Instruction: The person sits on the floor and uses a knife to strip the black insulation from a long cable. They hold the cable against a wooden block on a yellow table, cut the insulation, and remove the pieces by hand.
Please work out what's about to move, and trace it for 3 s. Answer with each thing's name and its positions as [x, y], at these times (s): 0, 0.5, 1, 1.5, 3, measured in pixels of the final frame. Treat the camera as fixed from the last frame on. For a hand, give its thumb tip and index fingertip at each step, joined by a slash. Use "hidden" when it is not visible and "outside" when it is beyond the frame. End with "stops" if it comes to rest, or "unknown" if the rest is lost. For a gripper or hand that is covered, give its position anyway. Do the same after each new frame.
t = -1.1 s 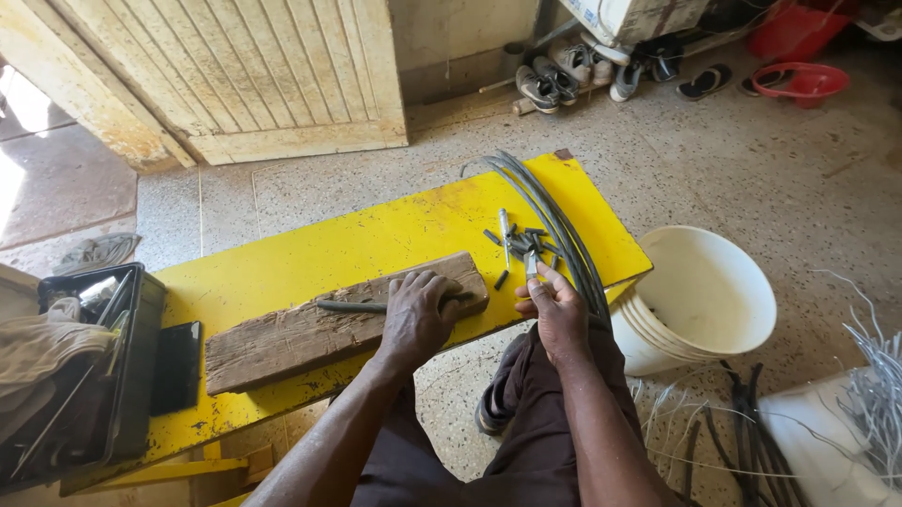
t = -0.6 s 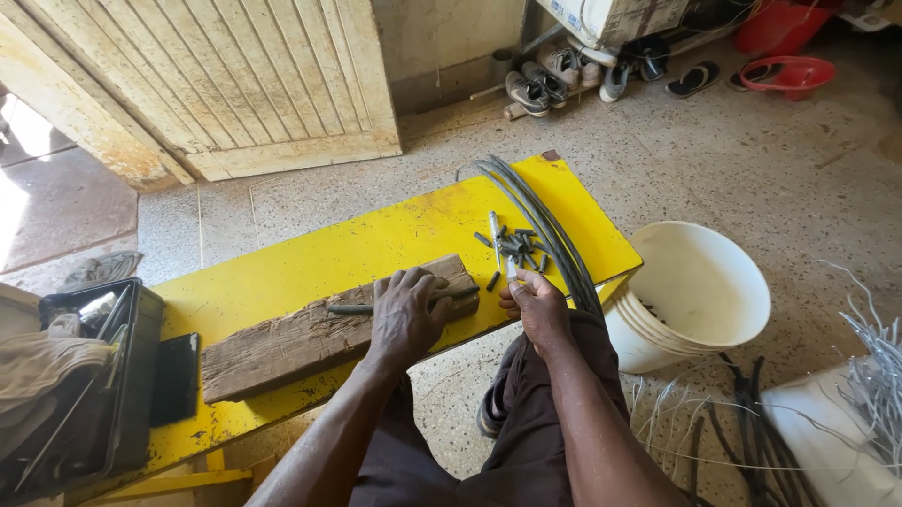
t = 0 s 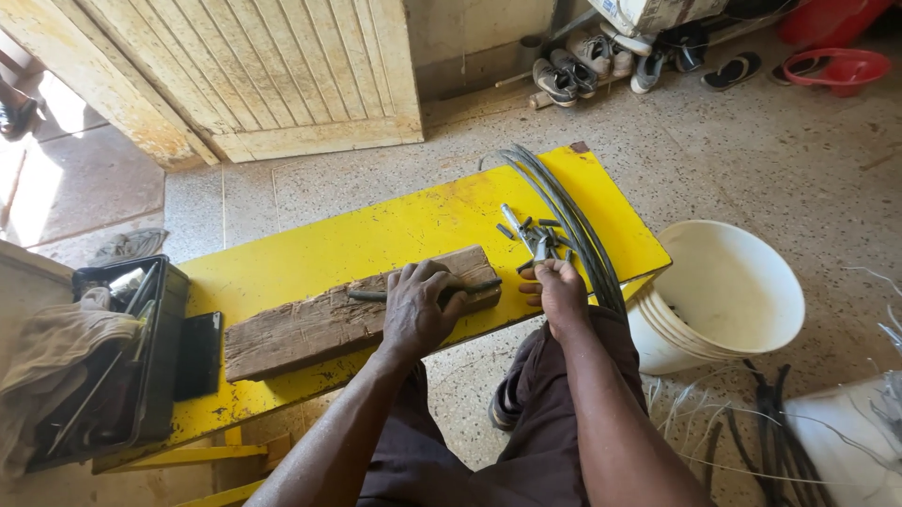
utility knife: [543, 259] [555, 281] [549, 284] [539, 286] [477, 296]
right hand: [538, 267]/[541, 264] [556, 289]/[555, 273] [552, 284]/[549, 281] [540, 283]/[542, 280] [472, 300]/[475, 280]

